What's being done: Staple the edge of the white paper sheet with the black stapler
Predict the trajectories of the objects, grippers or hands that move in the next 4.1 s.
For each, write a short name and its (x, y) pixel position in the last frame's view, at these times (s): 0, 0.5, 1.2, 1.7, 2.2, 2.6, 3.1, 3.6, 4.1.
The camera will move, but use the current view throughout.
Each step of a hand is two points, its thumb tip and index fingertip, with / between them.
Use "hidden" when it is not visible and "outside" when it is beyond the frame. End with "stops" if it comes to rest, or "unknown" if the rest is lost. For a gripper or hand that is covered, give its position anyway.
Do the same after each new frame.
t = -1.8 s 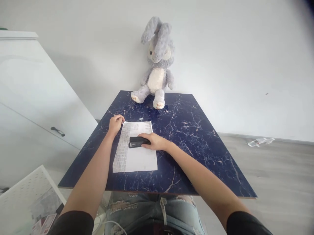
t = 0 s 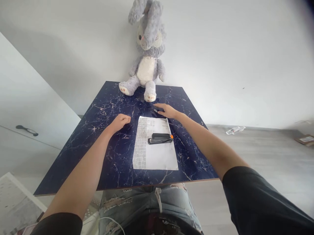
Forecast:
black stapler with orange button: (160, 138) (164, 137) (181, 127) (180, 126) stops
left hand: (128, 120)/(125, 124) (155, 134)/(158, 127) (169, 135)/(170, 129) (167, 137)/(172, 134) (167, 137)/(174, 135) (165, 136)/(173, 136) (163, 135)/(172, 136) (166, 136)/(176, 134) (169, 137)/(177, 133)
right hand: (158, 111)/(154, 107) (169, 141)/(169, 139) (184, 130)/(184, 127) (183, 128)/(178, 125) (182, 127)/(176, 124) (176, 128)/(172, 131) (175, 129)/(171, 133) (178, 130)/(177, 134) (178, 117)/(177, 123)

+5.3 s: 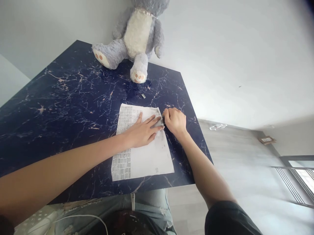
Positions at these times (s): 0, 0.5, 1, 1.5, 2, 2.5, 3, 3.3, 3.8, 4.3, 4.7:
black stapler with orange button: (164, 119) (163, 119) (164, 120) (164, 120) (174, 118) (173, 110) (151, 119) (175, 124) (128, 128) stops
white printed paper sheet: (142, 142) (142, 142) (142, 142) (141, 143) (141, 143) (142, 143) (144, 145) (161, 138) (164, 137) stops
small silver strip of staples: (143, 96) (143, 96) (143, 96) (143, 96) (143, 96) (143, 96) (143, 96) (143, 96) (143, 96) (162, 103) (175, 107)
left hand: (156, 134)/(164, 128) (156, 134)/(164, 128) (156, 134)/(164, 128) (156, 134)/(164, 127) (156, 134)/(163, 126) (156, 132)/(160, 128) (143, 114)/(136, 124) (134, 101)/(128, 112) (136, 103)/(134, 111) (145, 99)/(145, 95) (171, 108)/(174, 106)
right hand: (166, 109)/(165, 117) (166, 110)/(164, 117) (163, 112)/(163, 118) (165, 110)/(164, 119) (170, 112)/(173, 118) (169, 113)/(171, 109) (151, 122)/(151, 119) (170, 123)/(172, 120) (181, 105)/(180, 109) (180, 105)/(179, 112) (179, 105)/(179, 112)

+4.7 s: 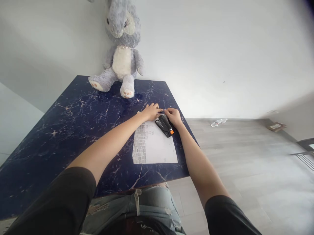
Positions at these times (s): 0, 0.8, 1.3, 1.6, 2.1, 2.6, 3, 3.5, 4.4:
black stapler with orange button: (164, 125) (164, 125) (164, 125) (164, 125) (164, 125) (164, 125) (129, 134) (131, 126) (115, 142)
white printed paper sheet: (154, 140) (135, 147) (105, 154) (104, 156) (110, 156) (111, 156) (110, 156) (109, 157) (106, 152)
small silver strip of staples: (162, 112) (163, 111) (157, 113) (159, 114) (118, 117) (76, 118) stops
left hand: (159, 113)/(162, 111) (141, 129)/(141, 122) (116, 132)/(119, 126) (115, 131)/(119, 121) (108, 127)/(108, 125) (103, 123)/(106, 123) (114, 125)/(119, 124) (113, 124)/(117, 121) (106, 120)/(107, 114)
right hand: (165, 110)/(166, 115) (164, 110)/(165, 114) (162, 114)/(159, 113) (165, 114)/(162, 113) (133, 115)/(133, 113) (110, 110)/(112, 111) (119, 137)/(121, 133) (120, 127)/(121, 121) (108, 148)/(100, 140)

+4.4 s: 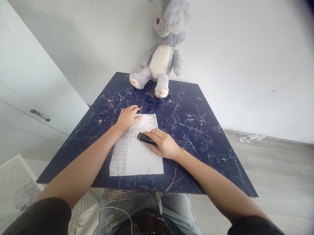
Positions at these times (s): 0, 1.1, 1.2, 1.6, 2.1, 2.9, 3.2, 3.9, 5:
black stapler with orange button: (148, 139) (150, 135) (152, 135) (161, 133) (172, 134) (170, 132) (159, 132) (163, 132) (164, 130)
white printed paper sheet: (137, 146) (138, 146) (139, 145) (148, 144) (158, 143) (158, 144) (159, 147) (161, 151) (161, 151)
left hand: (141, 116)/(141, 110) (137, 111)/(138, 109) (136, 111)/(139, 109) (133, 112)/(135, 109) (134, 110)/(135, 106) (132, 107)/(133, 104) (147, 115)/(149, 117) (152, 137)/(159, 124) (145, 115)/(157, 126)
right hand: (147, 144)/(141, 135) (153, 140)/(148, 131) (155, 140)/(151, 132) (164, 139)/(165, 137) (174, 138)/(176, 136) (172, 138)/(173, 135) (162, 139)/(162, 134) (167, 144)/(158, 128) (178, 133)/(168, 127)

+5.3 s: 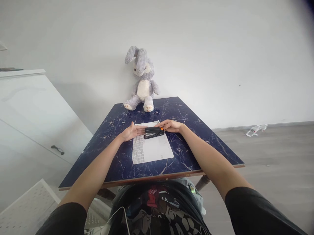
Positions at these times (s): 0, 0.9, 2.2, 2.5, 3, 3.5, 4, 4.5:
black stapler with orange button: (154, 132) (154, 132) (154, 132) (154, 132) (154, 132) (152, 121) (149, 121) (144, 125)
left hand: (134, 120)/(147, 129) (135, 122)/(147, 128) (134, 120)/(147, 128) (134, 120)/(147, 128) (132, 118)/(146, 126) (130, 116)/(139, 120) (140, 124)/(142, 127) (139, 124)/(141, 129)
right hand: (164, 130)/(156, 128) (164, 129)/(156, 127) (164, 129)/(156, 127) (164, 129)/(156, 127) (158, 135)/(153, 132) (155, 124)/(153, 118) (155, 125)/(148, 120) (152, 127)/(143, 126)

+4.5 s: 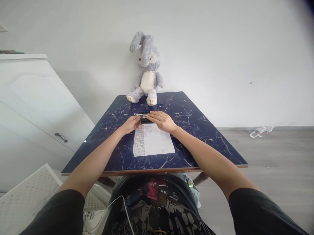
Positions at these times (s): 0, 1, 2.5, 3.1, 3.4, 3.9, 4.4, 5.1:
black stapler with orange button: (147, 118) (147, 119) (153, 126) stops
left hand: (141, 117)/(143, 122) (141, 117)/(141, 119) (148, 123)/(149, 120) (149, 125)/(150, 120) (149, 125)/(150, 120) (138, 113)/(139, 114) (126, 119)/(128, 116) (135, 111)/(136, 109)
right hand: (154, 120)/(145, 119) (153, 121)/(145, 120) (152, 120)/(150, 118) (151, 121)/(151, 122) (152, 121)/(152, 122) (159, 115)/(159, 115) (175, 114)/(173, 115) (167, 115)/(164, 115)

